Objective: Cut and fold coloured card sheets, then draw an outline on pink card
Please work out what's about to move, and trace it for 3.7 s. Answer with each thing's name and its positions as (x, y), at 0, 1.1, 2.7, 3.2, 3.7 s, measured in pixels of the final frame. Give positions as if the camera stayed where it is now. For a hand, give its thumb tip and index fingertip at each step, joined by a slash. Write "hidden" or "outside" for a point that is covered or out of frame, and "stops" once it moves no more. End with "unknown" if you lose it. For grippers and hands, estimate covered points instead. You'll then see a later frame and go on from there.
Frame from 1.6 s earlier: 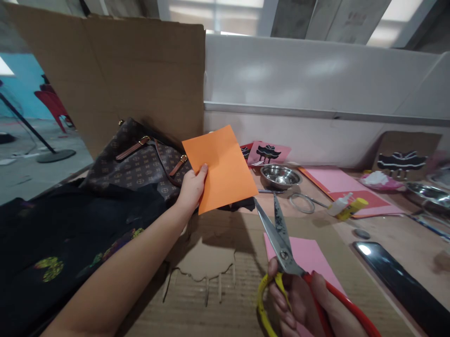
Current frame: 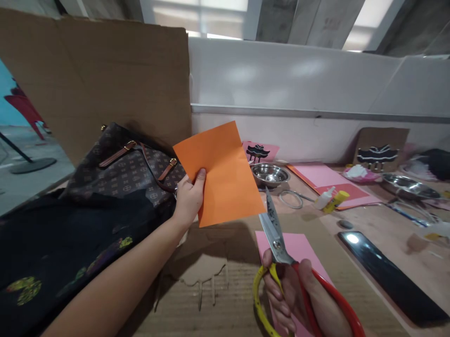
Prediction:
orange card sheet: (221, 175) (220, 174) (227, 178) (226, 180) (233, 186)
left hand: (204, 169)/(207, 169) (204, 168)/(207, 167) (211, 171)/(213, 173) (211, 171)/(212, 173) (218, 176)/(220, 178)

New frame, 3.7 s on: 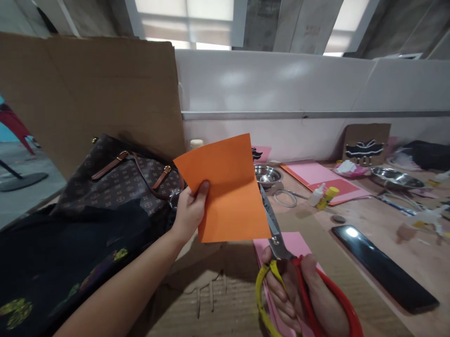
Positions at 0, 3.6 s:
orange card sheet: (225, 190) (230, 198)

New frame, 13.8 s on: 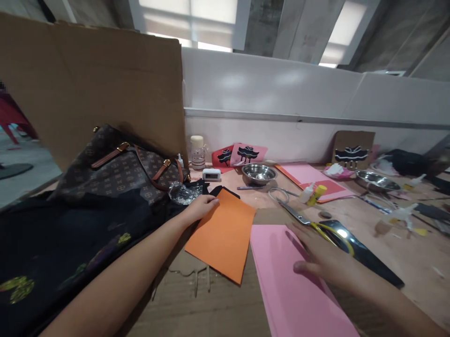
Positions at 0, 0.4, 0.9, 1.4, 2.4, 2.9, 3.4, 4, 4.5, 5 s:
yellow glue stick and white glue bottle: (311, 195) (311, 195) (311, 195) (311, 195) (311, 195) (311, 195) (311, 195) (300, 189) (264, 187) (264, 188)

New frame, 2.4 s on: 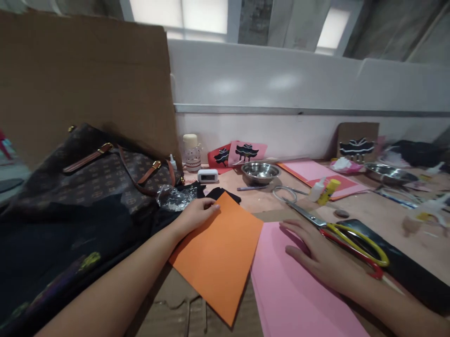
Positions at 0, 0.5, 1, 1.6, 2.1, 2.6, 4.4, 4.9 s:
orange card sheet: (219, 254) (218, 254) (219, 245) (220, 251) (220, 252) (220, 252) (53, 149) (210, 283)
yellow glue stick and white glue bottle: (323, 191) (323, 191) (323, 191) (311, 186) (269, 186) stops
stack of pink, red and orange card sheets: (323, 179) (323, 179) (323, 179) (323, 179) (323, 179) (323, 179) (228, 221) (192, 296)
left hand: (222, 205)/(221, 211) (225, 208)/(222, 213) (226, 208)/(221, 214) (224, 208)/(222, 214) (223, 208)/(221, 214) (224, 207)/(221, 214) (110, 131)/(148, 134) (218, 223)/(218, 228)
right hand: (289, 246)/(282, 227) (355, 172)/(352, 166) unknown

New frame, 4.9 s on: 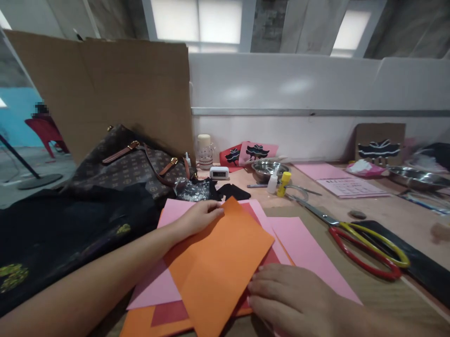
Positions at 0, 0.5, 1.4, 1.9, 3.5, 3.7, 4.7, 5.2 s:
orange card sheet: (219, 262) (227, 276) (230, 270) (232, 274) (216, 211) (226, 227) (148, 196) (148, 196)
orange card sheet: hidden hidden hidden hidden (239, 257) (254, 265) (255, 249) (211, 240)
stack of pink, red and orange card sheets: (204, 267) (213, 267) (213, 267) (213, 267) (213, 267) (213, 267) (213, 267) (224, 260)
left hand: (228, 210)/(228, 216) (231, 215)/(231, 224) (229, 214)/(223, 225) (228, 221)/(232, 222) (222, 195)/(223, 202) (217, 185)/(215, 189) (244, 267)/(245, 228) (243, 321)/(237, 264)
right hand: (267, 329)/(251, 318) (263, 227)/(261, 233) (262, 224)/(261, 231) (263, 223)/(262, 231) (265, 226)/(259, 219) (265, 226)/(260, 219) (267, 223)/(258, 213) (287, 227)/(277, 198)

